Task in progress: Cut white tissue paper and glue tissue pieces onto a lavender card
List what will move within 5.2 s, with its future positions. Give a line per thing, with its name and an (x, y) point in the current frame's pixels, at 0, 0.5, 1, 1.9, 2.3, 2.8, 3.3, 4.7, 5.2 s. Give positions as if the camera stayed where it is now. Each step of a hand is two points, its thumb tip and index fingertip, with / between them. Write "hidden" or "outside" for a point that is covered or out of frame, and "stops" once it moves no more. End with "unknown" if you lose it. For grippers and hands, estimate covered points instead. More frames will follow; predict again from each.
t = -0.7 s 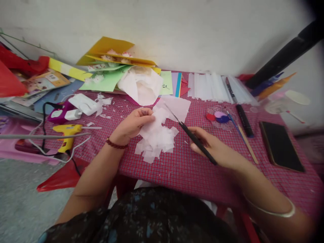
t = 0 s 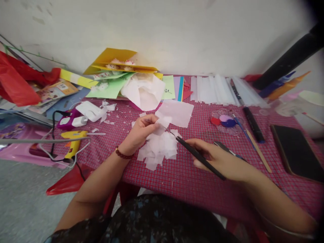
black-handled scissors: (187, 146) (185, 144) (190, 137) (185, 144) (188, 139) (184, 143) (183, 142) (224, 112) (221, 117)
small white tissue strip: (163, 121) (164, 120) (158, 116) (163, 122) (156, 116) (164, 122) (160, 123) hidden hidden
left hand: (161, 125)/(157, 128) (163, 125)/(157, 128) (159, 123)/(157, 125) (164, 129)/(160, 131) (156, 119)/(152, 122) (163, 127)/(160, 127) (161, 126)/(158, 127) (168, 124)/(174, 117) (183, 128)/(185, 129)
right hand: (188, 161)/(179, 146) (186, 158)/(180, 148) (189, 153)/(183, 140) (185, 155)/(181, 149) (187, 156)/(182, 140) (185, 158)/(180, 144) (185, 157)/(181, 141) (217, 124)/(212, 116) (214, 127)/(211, 118)

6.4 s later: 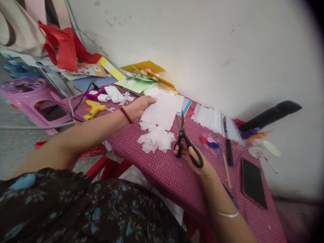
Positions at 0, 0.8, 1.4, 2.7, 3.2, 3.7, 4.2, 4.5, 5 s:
black-handled scissors: (183, 136) (181, 140) (177, 137) stops
large white tissue sheet: (163, 111) (156, 110) (157, 116) (164, 116) (165, 116) (164, 122) (163, 119) stops
left hand: (159, 103)/(161, 102) (151, 99)/(155, 98) (154, 104)/(159, 98) (162, 114)/(163, 107) (162, 111)/(164, 110) (164, 116)/(163, 108) (165, 116)/(164, 106) (164, 113)/(164, 106) (165, 115)/(162, 113)
right hand: (189, 148)/(180, 142) (185, 150)/(176, 143) (176, 144)/(170, 139) (173, 148)/(172, 136) stops

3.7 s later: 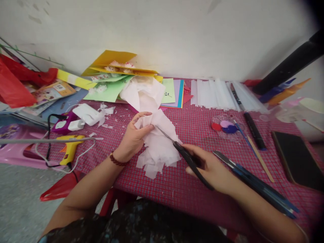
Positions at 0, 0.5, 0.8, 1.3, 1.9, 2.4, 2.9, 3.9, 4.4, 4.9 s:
black-handled scissors: (182, 151) (181, 151) (181, 150) (182, 150) (182, 150) (182, 149) (181, 149) (182, 149) (190, 141) (189, 148)
large white tissue sheet: (159, 128) (157, 125) (154, 122) (156, 124) (163, 129) (164, 129) (163, 133) (164, 142) (169, 142) (140, 119)
left hand: (155, 126)/(149, 115) (156, 126)/(149, 111) (153, 124)/(149, 111) (156, 126)/(151, 122) (159, 128)/(160, 130) (159, 128)/(160, 130) (159, 128)/(159, 129) (165, 136)/(166, 136) (167, 155)/(173, 143) (132, 121)/(134, 109)
right hand: (182, 169)/(177, 146) (183, 169)/(178, 148) (183, 167)/(177, 148) (184, 172)/(178, 147) (184, 170)/(176, 149) (183, 167)/(177, 151) (194, 170)/(180, 159) (193, 168)/(182, 162) (192, 154)/(185, 150) (198, 167)/(184, 150)

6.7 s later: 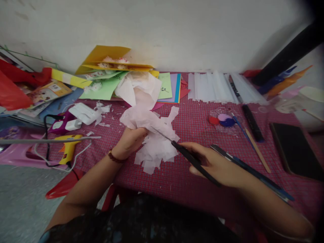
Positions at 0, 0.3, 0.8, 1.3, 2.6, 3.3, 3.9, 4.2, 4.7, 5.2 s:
black-handled scissors: (182, 151) (182, 149) (181, 147) (181, 147) (180, 146) stops
large white tissue sheet: (146, 122) (147, 123) (147, 123) (145, 115) (151, 117) (148, 116) (154, 124) (153, 124) (153, 128) (158, 134)
left hand: (150, 129)/(148, 123) (150, 125)/(149, 116) (151, 129)/(148, 123) (143, 117)/(141, 104) (155, 123)/(152, 113) (155, 122)/(153, 112) (160, 126)/(160, 118) (160, 126)/(159, 122) (154, 123)/(153, 118) (162, 130)/(160, 125)
right hand: (184, 169)/(176, 149) (184, 168)/(176, 148) (183, 165)/(176, 148) (183, 164)/(177, 146) (182, 165)/(176, 146) (180, 164)/(175, 147) (180, 163)/(174, 145) (180, 161)/(175, 146) (179, 167)/(173, 147) (179, 164)/(174, 146)

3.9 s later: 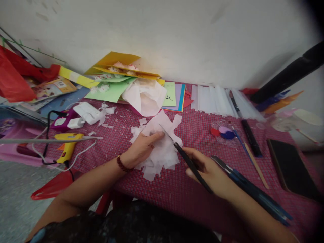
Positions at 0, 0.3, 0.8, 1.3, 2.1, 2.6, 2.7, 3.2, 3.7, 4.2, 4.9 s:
black-handled scissors: (182, 153) (183, 154) (180, 155) (181, 153) (190, 149) (193, 145) (187, 156) (187, 157) (186, 157) stops
large white tissue sheet: (159, 130) (159, 130) (158, 134) (163, 140) (144, 112) (138, 113) (139, 113) (151, 123) (153, 124) (152, 125) (157, 129)
left hand: (165, 132)/(165, 125) (165, 133)/(164, 128) (160, 129)/(158, 124) (167, 136)/(164, 131) (145, 117)/(143, 114) (149, 121)/(146, 114) (149, 121)/(147, 113) (157, 127)/(155, 124) (161, 135)/(160, 130) (161, 134)/(161, 127) (167, 145)/(167, 134)
right hand: (183, 171)/(177, 152) (182, 169)/(177, 154) (181, 175)/(175, 154) (182, 172)/(176, 154) (199, 169)/(186, 149) (196, 166)/(186, 150) (192, 174)/(183, 154) (189, 176)/(181, 155) (189, 175)/(180, 155) (188, 173)/(180, 157) (189, 175)/(177, 155)

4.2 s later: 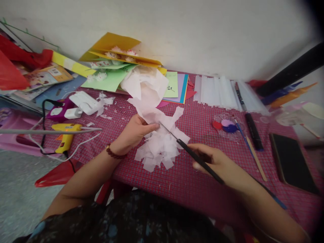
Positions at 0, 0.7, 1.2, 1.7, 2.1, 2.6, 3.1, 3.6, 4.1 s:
large white tissue sheet: (153, 116) (158, 120) (152, 117) (156, 113) (158, 120) (163, 118) (161, 121) (161, 120) (159, 124)
left hand: (162, 126)/(162, 119) (168, 136)/(168, 126) (168, 134)/(168, 118) (159, 121)/(157, 114) (169, 133)/(168, 123) (169, 132)/(168, 124) (170, 133)/(169, 125) (160, 122)/(161, 119) (161, 123)/(160, 120)
right hand: (188, 164)/(181, 149) (189, 167)/(178, 148) (185, 165)/(177, 148) (186, 168)/(180, 144) (185, 166)/(179, 145) (184, 164)/(178, 145) stops

